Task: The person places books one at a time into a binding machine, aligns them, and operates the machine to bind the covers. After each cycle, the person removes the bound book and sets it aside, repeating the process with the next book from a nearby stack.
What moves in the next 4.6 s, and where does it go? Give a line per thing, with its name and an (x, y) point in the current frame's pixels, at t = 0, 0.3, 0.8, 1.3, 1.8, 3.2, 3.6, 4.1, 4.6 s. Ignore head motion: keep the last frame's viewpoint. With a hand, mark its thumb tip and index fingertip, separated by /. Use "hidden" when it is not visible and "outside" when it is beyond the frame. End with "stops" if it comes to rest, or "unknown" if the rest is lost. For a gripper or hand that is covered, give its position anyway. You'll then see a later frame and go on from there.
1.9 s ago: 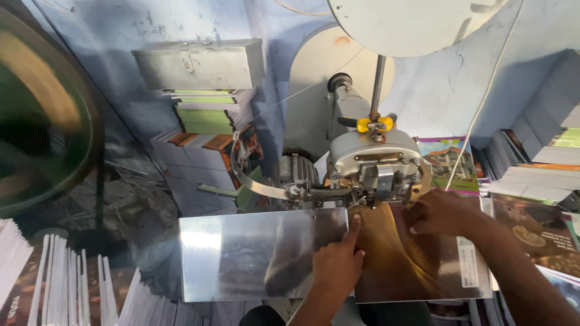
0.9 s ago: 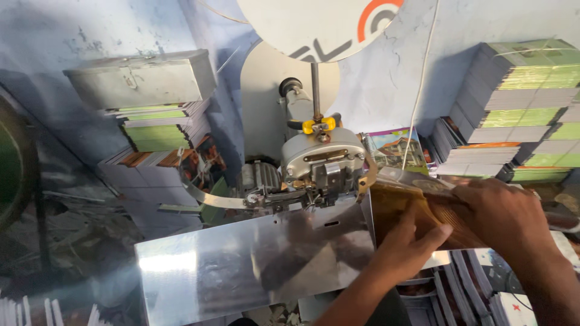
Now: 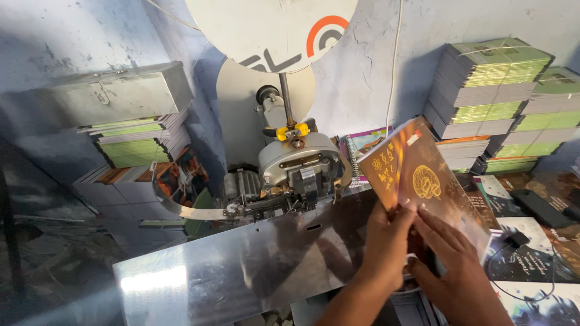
brown noteX notebook: (426, 195) (427, 200) (431, 187) (447, 191) (493, 203) (442, 202) stops
left hand: (411, 205)/(411, 202) (390, 196)/(393, 186) (377, 184)/(383, 170) (389, 193)/(385, 177) (375, 222)/(369, 204) (367, 236)/(349, 211) (345, 238)/(332, 214) (281, 253)/(270, 234) (225, 261)/(219, 239)
right hand: (413, 261)/(418, 216) (450, 237)/(487, 213) (486, 258)/(479, 234) (507, 260)/(499, 254) (544, 257)/(539, 262) (413, 214)/(426, 193) (355, 230)/(356, 208) (286, 251)/(277, 233) (239, 254)/(224, 241)

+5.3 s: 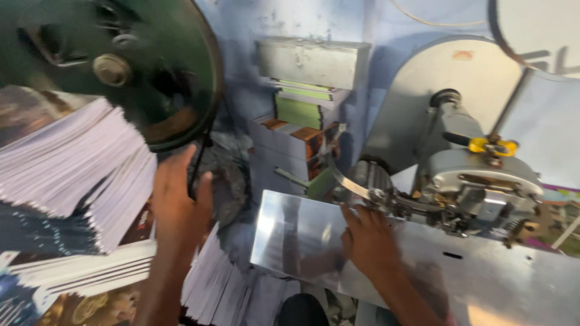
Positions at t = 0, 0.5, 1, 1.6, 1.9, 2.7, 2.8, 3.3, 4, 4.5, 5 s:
brown noteX notebook: (36, 109) (36, 109) outside outside (39, 162) (286, 267) (300, 266) (349, 273) (338, 267) (291, 251) (248, 241)
left hand: (206, 175)/(192, 149) (62, 162)/(15, 129) (20, 170)/(31, 158) (99, 184)/(87, 176) (163, 209)/(153, 196) (281, 228)/(279, 189) (296, 228)/(301, 203) (341, 246)/(343, 235) (273, 285)/(276, 271) (232, 287)/(233, 267) (177, 263)/(180, 251)
right hand: (347, 231)/(344, 204) (344, 230)/(342, 205) (340, 235)/(343, 206) (210, 188)/(207, 188) (166, 172)/(163, 178) (341, 270)/(327, 258) (356, 271)/(342, 259) (410, 292)/(399, 270) (408, 286)/(400, 268) (370, 279)/(351, 245) (328, 285)/(308, 272)

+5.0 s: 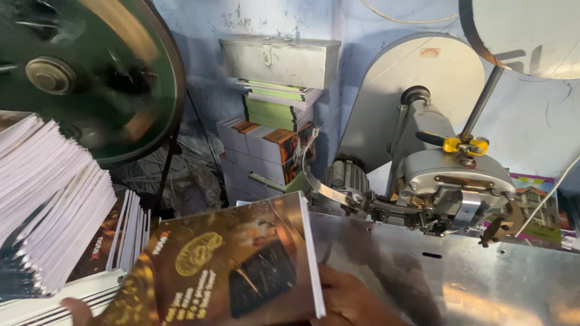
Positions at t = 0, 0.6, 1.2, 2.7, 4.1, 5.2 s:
brown noteX notebook: (222, 267) (245, 231) (272, 255) (361, 273) (388, 278) (433, 287)
left hand: (148, 290)/(151, 275) (175, 225)/(186, 230) (225, 227)/(225, 226) (307, 241)/(300, 206) (331, 248)/(327, 215) (371, 256)/(373, 227)
right hand: (313, 310)/(291, 297) (306, 246)/(298, 239) (327, 233)/(333, 244) (423, 245)/(438, 267) (451, 259)/(459, 233) (453, 259)/(461, 233)

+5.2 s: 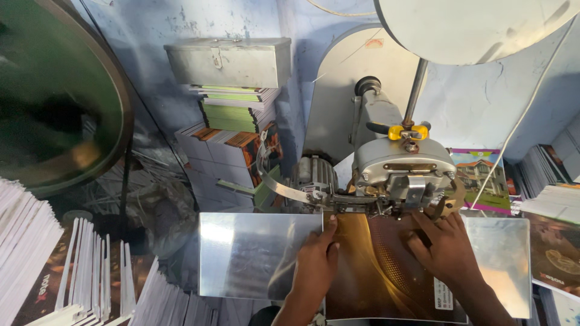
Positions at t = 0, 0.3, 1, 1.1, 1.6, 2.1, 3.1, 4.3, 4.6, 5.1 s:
brown noteX notebook: (394, 267) (396, 266) (426, 267) (429, 267) (444, 266) (445, 267) (470, 269) outside outside (561, 232)
left hand: (335, 246)/(334, 218) (336, 247)/(335, 218) (367, 248)/(366, 218) (368, 249)/(367, 220) (383, 249)/(381, 219) (385, 249)/(381, 218) (401, 269)/(399, 232) outside outside (500, 223)/(503, 213)
right hand: (410, 238)/(415, 212) (412, 238)/(416, 211) (401, 231)/(403, 219) (403, 231)/(405, 218) (417, 231)/(424, 209) (419, 231)/(427, 208) (461, 245)/(455, 208) outside (540, 309)/(570, 257) outside

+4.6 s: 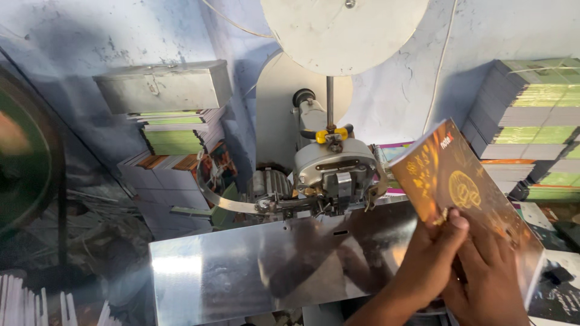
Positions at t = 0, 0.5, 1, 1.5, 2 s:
brown noteX notebook: (467, 208) (454, 197) (476, 201) (524, 210) (498, 248)
left hand: (462, 224)/(466, 212) (405, 197)/(409, 189) (417, 200)/(419, 200) (430, 223)/(412, 199) (410, 235)/(389, 212)
right hand: (443, 263)/(455, 215) (500, 262)/(510, 247) (518, 283)/(517, 270) (546, 276)/(552, 267) (509, 282)/(516, 276)

